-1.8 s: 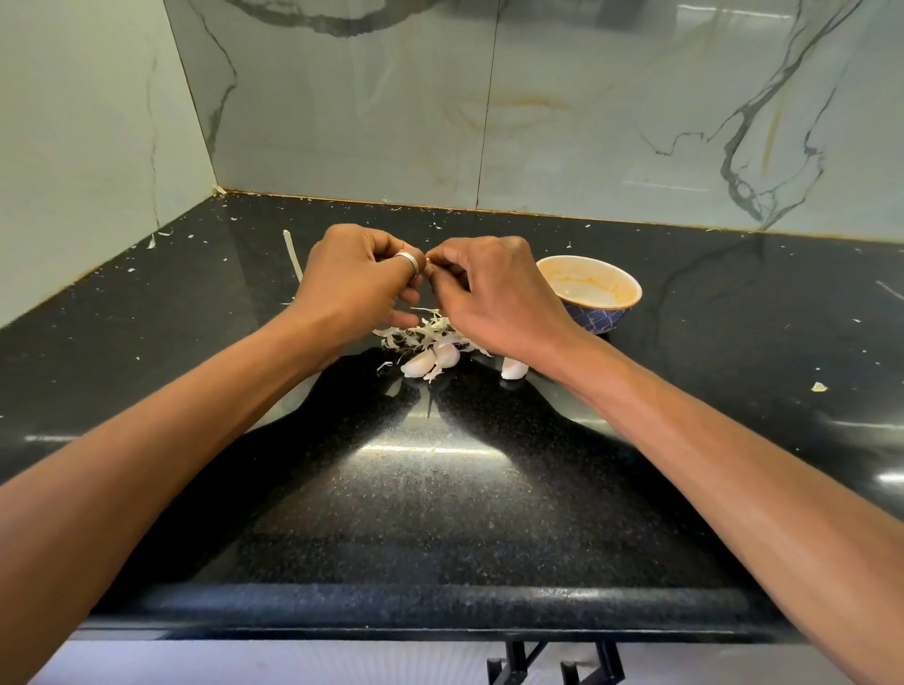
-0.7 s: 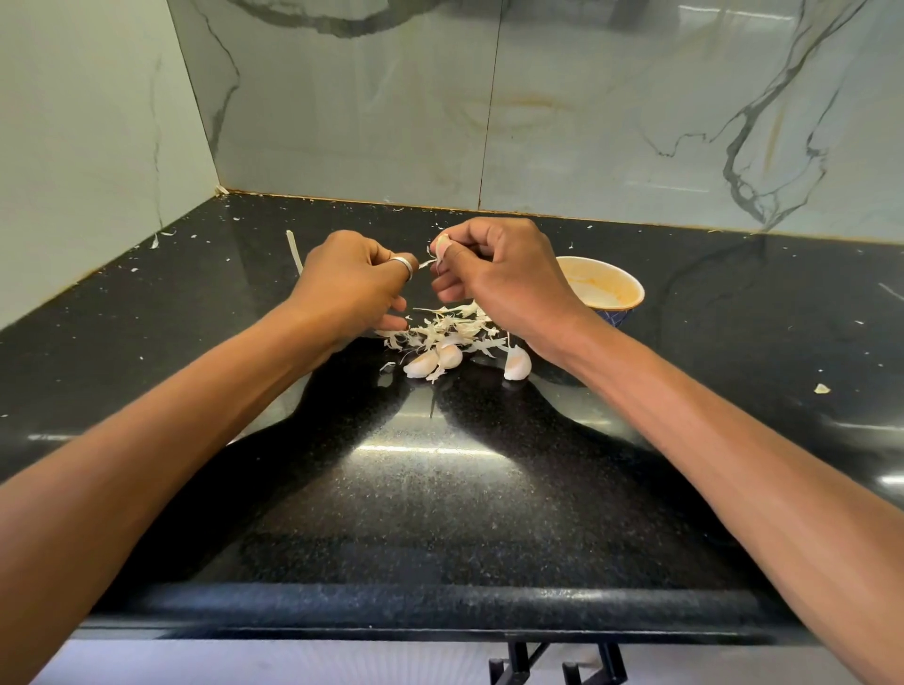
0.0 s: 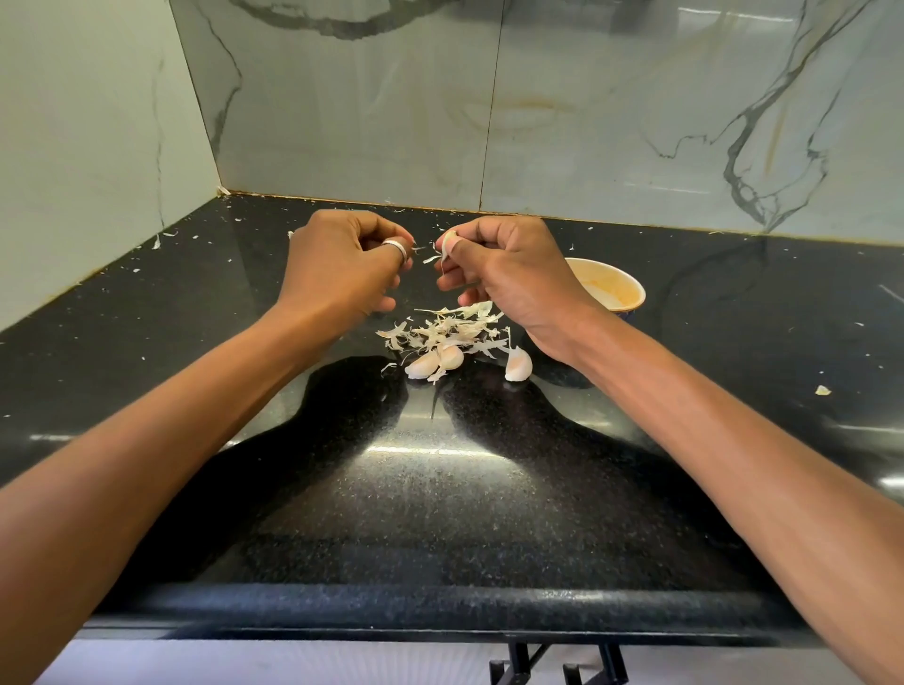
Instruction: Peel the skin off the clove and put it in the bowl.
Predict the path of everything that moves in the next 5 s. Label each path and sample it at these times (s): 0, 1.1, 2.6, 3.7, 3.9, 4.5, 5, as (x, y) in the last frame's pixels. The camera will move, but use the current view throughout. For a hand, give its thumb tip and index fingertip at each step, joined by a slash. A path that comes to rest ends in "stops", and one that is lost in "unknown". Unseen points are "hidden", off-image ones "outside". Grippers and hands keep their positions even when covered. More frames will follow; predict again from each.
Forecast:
small garlic clove: (445, 243) (445, 243) (448, 241) (445, 242) (440, 246) (447, 241) (436, 260)
left hand: (395, 242)/(415, 240) (406, 243)/(420, 244) (426, 258)/(431, 264) (434, 259)/(434, 268) (440, 247)/(437, 258) (424, 274)/(435, 283) (425, 253)/(438, 258)
right hand: (450, 245)/(440, 251) (449, 245)/(440, 249) (452, 240)/(443, 250) (451, 242)/(439, 250) (448, 249)/(435, 253) (451, 242)/(441, 248) (441, 264)/(431, 270)

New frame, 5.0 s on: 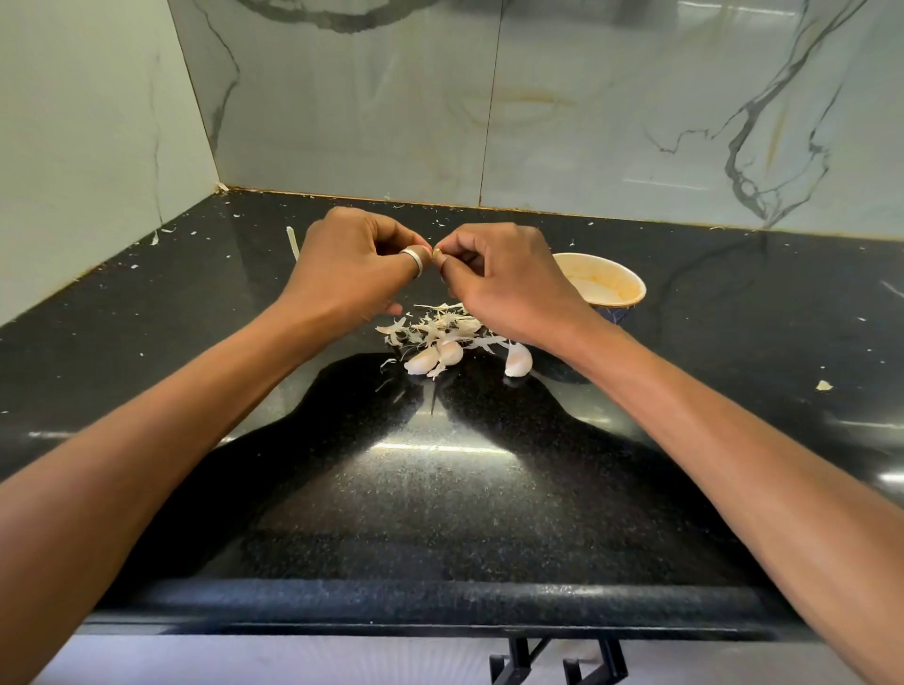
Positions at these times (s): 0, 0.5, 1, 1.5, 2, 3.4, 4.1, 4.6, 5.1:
small garlic clove: (435, 256) (434, 256) (432, 256) (431, 256) (443, 237) (433, 251) (435, 236) (428, 251) (435, 238)
left hand: (424, 248)/(437, 253) (425, 253)/(428, 268) (427, 255)/(425, 271) (419, 256)/(425, 268) (416, 261)/(420, 273) (432, 246)/(431, 254) (427, 247)/(430, 250) (422, 253)/(423, 264) (420, 250)/(434, 254)
right hand: (440, 259)/(430, 266) (441, 266)/(440, 282) (445, 273)/(438, 282) (446, 260)/(430, 275) (447, 240)/(434, 244) (439, 260)/(426, 262) (439, 243)/(428, 242) (439, 251)/(431, 248) (448, 244)/(432, 236)

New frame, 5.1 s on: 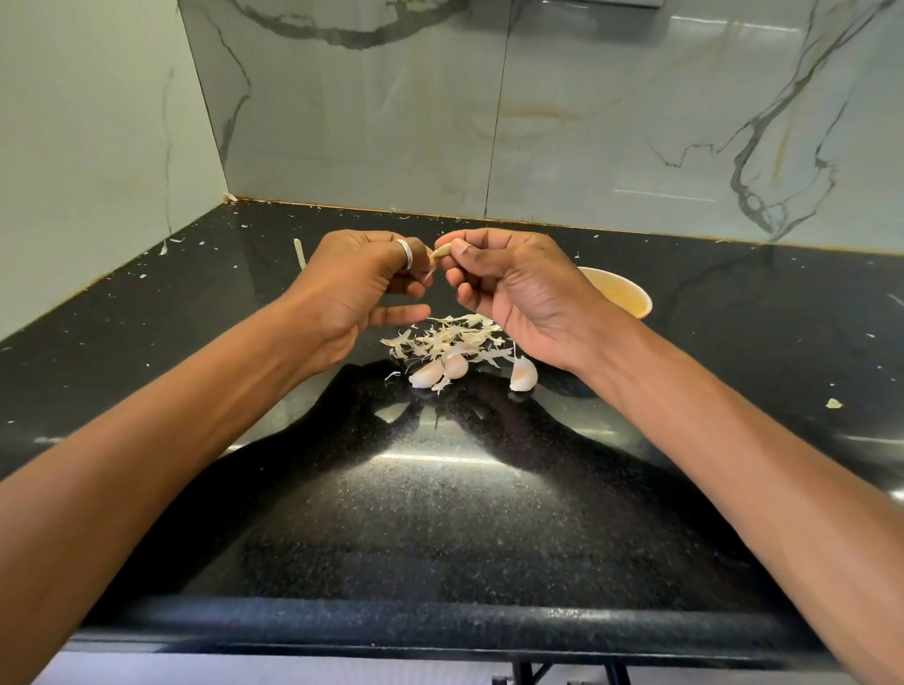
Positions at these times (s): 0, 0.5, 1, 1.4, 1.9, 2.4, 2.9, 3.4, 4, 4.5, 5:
small garlic clove: (441, 251) (439, 252) (437, 255) (441, 259) (457, 247) (458, 245) (427, 290) (434, 280) (441, 269) stops
left hand: (426, 264)/(440, 268) (423, 260)/(438, 261) (426, 265)/(435, 270) (434, 262)/(440, 269) (427, 266)/(435, 274) (419, 260)/(428, 272) (421, 263)/(428, 273) (420, 263)/(427, 270) (411, 250)/(424, 258) (396, 227)/(403, 246) (438, 257)/(441, 254)
right hand: (454, 258)/(438, 250) (448, 262)/(436, 261) (443, 253)/(434, 267) (446, 250)/(439, 272) (464, 232)/(452, 249) (462, 230)/(452, 246) (466, 241)/(457, 260) (456, 261)/(436, 273) (445, 281)/(440, 268) (452, 275)/(446, 263) (453, 282)/(446, 268)

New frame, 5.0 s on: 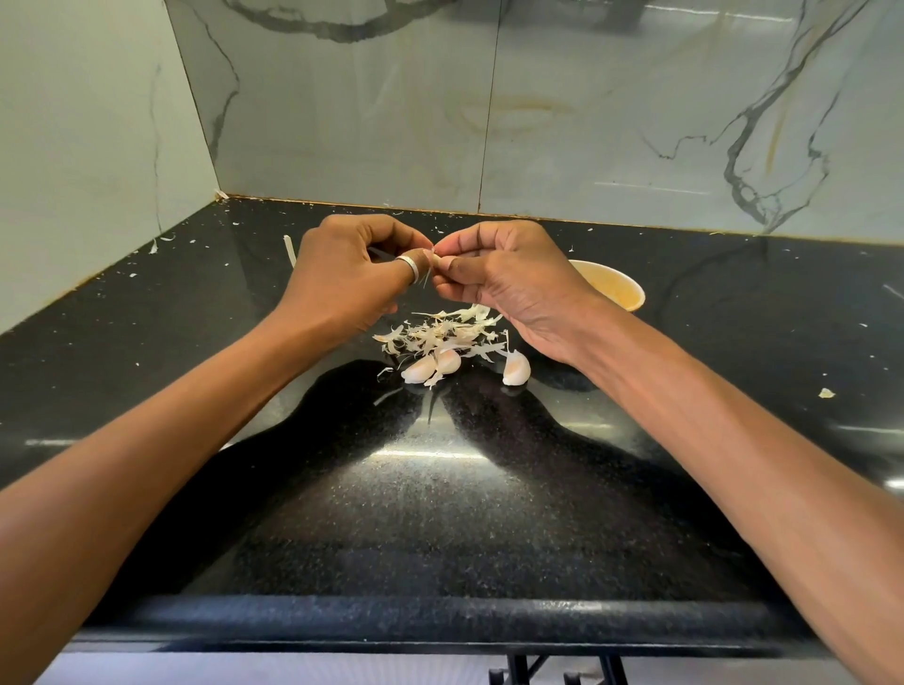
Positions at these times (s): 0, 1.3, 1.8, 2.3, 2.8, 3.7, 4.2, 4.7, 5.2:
small garlic clove: (436, 260) (434, 258) (436, 263) (434, 258) (432, 259) (444, 259) (457, 247) (449, 250) (442, 243)
left hand: (429, 251)/(433, 249) (424, 257)/(432, 258) (428, 257)/(433, 266) (426, 252)/(429, 261) (430, 255)/(426, 262) (417, 250)/(415, 258) (401, 243)/(410, 257) (425, 239)/(431, 232) (432, 245)/(434, 241)
right hand: (445, 277)/(438, 262) (441, 260)/(438, 253) (444, 264)/(442, 256) (441, 260)/(439, 251) (437, 270)/(430, 264) (448, 268)/(435, 259) (471, 254)/(442, 242) (464, 259)/(439, 249) (453, 245)/(437, 244)

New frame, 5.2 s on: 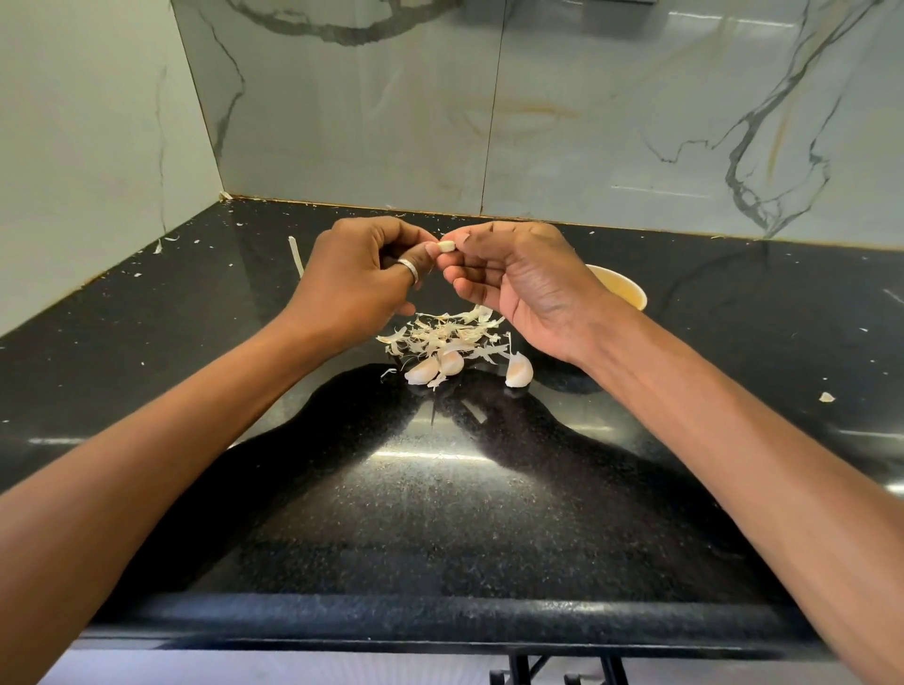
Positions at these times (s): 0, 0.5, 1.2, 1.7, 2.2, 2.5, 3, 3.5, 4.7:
left hand: (436, 247)/(438, 243) (440, 246)/(435, 243) (438, 244)/(432, 237) (432, 246)/(436, 251) (433, 245)/(436, 252) (430, 253)/(435, 262) (428, 252)/(431, 262) (411, 243)/(419, 252) (443, 249)/(438, 241)
right hand: (457, 248)/(441, 246) (449, 251)/(442, 246) (447, 260)/(441, 246) (441, 266)/(445, 255) (438, 266)/(443, 249) (436, 271)/(437, 258) (437, 272)/(436, 260) (446, 262)/(447, 247) (448, 245)/(445, 242)

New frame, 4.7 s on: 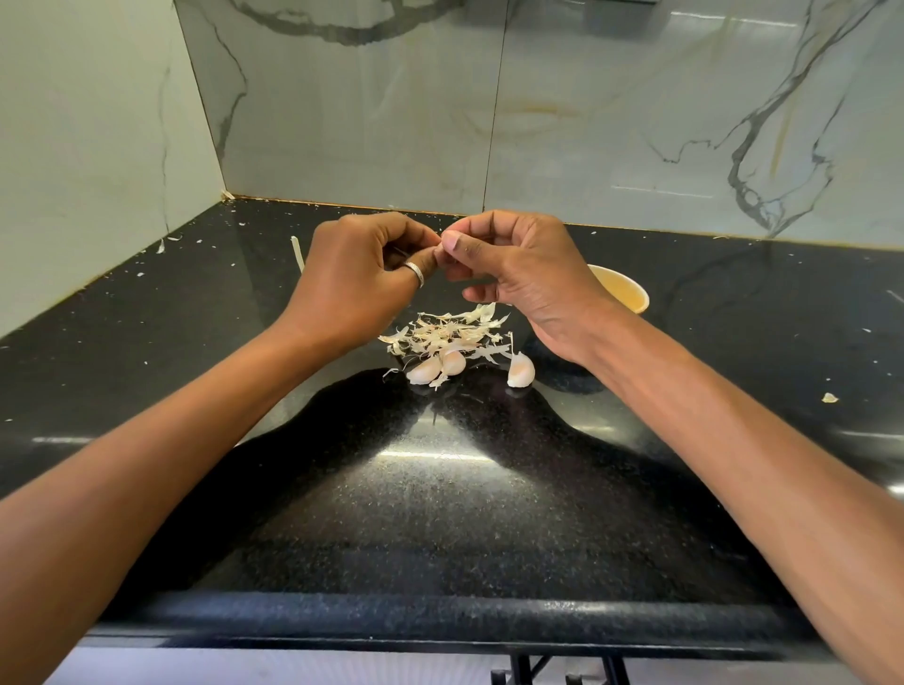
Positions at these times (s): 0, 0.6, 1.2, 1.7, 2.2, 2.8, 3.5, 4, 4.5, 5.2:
small garlic clove: (442, 246) (431, 230) (436, 238) (442, 245) (445, 251) (467, 235) (569, 274) hidden hidden hidden
left hand: (445, 248)/(440, 240) (430, 232)/(424, 231) (435, 238)/(430, 238) (434, 248)/(433, 244) (444, 251)/(435, 253) (434, 255)/(433, 252) (433, 276)/(439, 264) (404, 263)/(441, 274) (431, 276)/(411, 278) (395, 271)/(413, 268)
right hand: (450, 245)/(447, 242) (450, 276)/(448, 259) (464, 274)/(447, 273) (469, 265)/(451, 243) (448, 256)/(446, 240) (474, 241)/(472, 229) (584, 254)/(565, 267) (583, 267)/(561, 280) (491, 270)/(487, 268) (421, 378)/(417, 364)

